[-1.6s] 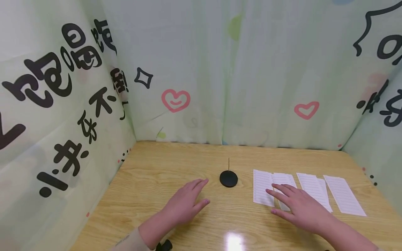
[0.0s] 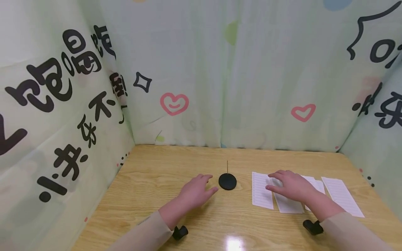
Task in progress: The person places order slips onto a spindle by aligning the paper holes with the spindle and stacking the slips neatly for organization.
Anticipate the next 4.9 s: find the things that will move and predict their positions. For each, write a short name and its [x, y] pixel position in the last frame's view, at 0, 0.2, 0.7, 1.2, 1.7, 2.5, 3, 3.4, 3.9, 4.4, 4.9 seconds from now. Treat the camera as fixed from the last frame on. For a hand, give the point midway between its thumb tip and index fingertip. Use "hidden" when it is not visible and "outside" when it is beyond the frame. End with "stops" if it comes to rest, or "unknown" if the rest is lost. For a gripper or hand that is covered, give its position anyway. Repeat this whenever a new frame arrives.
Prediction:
left hand: [220, 181] [221, 181] [223, 181] [227, 180] [228, 180] stops
right hand: [270, 181] [268, 181] [268, 179] [266, 180] [265, 181] [263, 182] [262, 180] [260, 178] [263, 178] [266, 175] [266, 175]

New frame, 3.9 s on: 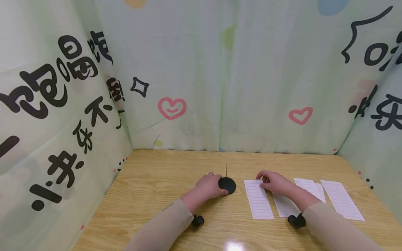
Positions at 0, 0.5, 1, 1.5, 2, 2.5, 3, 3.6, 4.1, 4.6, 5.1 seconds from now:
white lined order slip: [258, 199] [257, 197] [256, 197] [255, 195] [251, 194] [245, 190] [240, 184] [235, 180] stops
left hand: [229, 184] [229, 184] [229, 184] [227, 183] [225, 178] [225, 172] [228, 166] [231, 163] stops
right hand: [262, 182] [265, 179] [264, 178] [263, 175] [258, 174] [253, 171] [249, 168] [244, 164] stops

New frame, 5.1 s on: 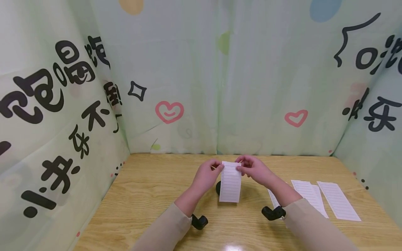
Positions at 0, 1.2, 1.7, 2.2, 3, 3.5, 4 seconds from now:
white lined order slip: [231, 182] [234, 191] [234, 197] [235, 199] [236, 202] stops
left hand: [229, 164] [228, 175] [228, 180] [228, 182] [227, 185] stops
right hand: [240, 165] [241, 172] [240, 177] [240, 179] [240, 184] [243, 183] [259, 184]

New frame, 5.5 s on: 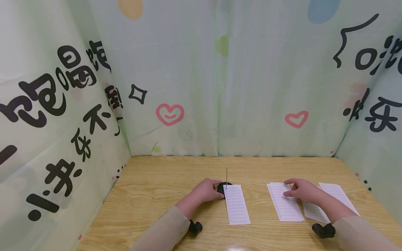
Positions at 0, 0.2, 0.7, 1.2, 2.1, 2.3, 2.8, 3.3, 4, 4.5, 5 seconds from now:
white lined order slip: [286, 202] [286, 202] [288, 198] [286, 197] [285, 199] [285, 199] [283, 200] [282, 199] [278, 195] [268, 191] [260, 189]
right hand: [287, 187] [286, 187] [286, 188] [286, 189] [285, 187] [286, 185] [286, 183] [287, 181] [282, 177] [275, 172] [266, 167]

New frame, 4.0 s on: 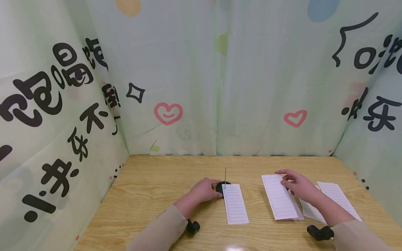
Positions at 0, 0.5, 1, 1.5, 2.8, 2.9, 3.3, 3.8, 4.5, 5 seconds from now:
white lined order slip: [279, 197] [270, 192] [259, 188] [254, 186] [247, 188] [246, 188] [243, 187] [239, 187] stops
left hand: [226, 187] [226, 187] [226, 187] [226, 187] [224, 180] [224, 179] [224, 175] [230, 165] stops
right hand: [281, 176] [274, 171] [265, 166] [260, 165] [253, 167] [252, 167] [250, 166] [246, 165] stops

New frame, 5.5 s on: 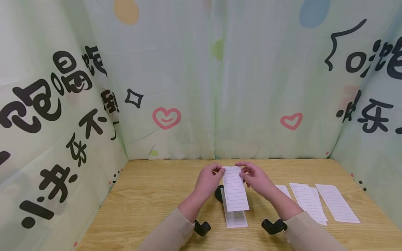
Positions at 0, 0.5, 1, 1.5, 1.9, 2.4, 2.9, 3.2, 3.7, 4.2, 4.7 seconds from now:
white lined order slip: [235, 189] [235, 189] [235, 189] [235, 192] [235, 197] [234, 204] [234, 206] stops
left hand: [230, 168] [229, 168] [228, 168] [228, 172] [229, 176] [228, 182] [227, 187] [227, 188] [227, 189] stops
right hand: [242, 168] [241, 168] [242, 168] [241, 172] [242, 176] [240, 183] [240, 188] [239, 189] [241, 189] [243, 188] [259, 187]

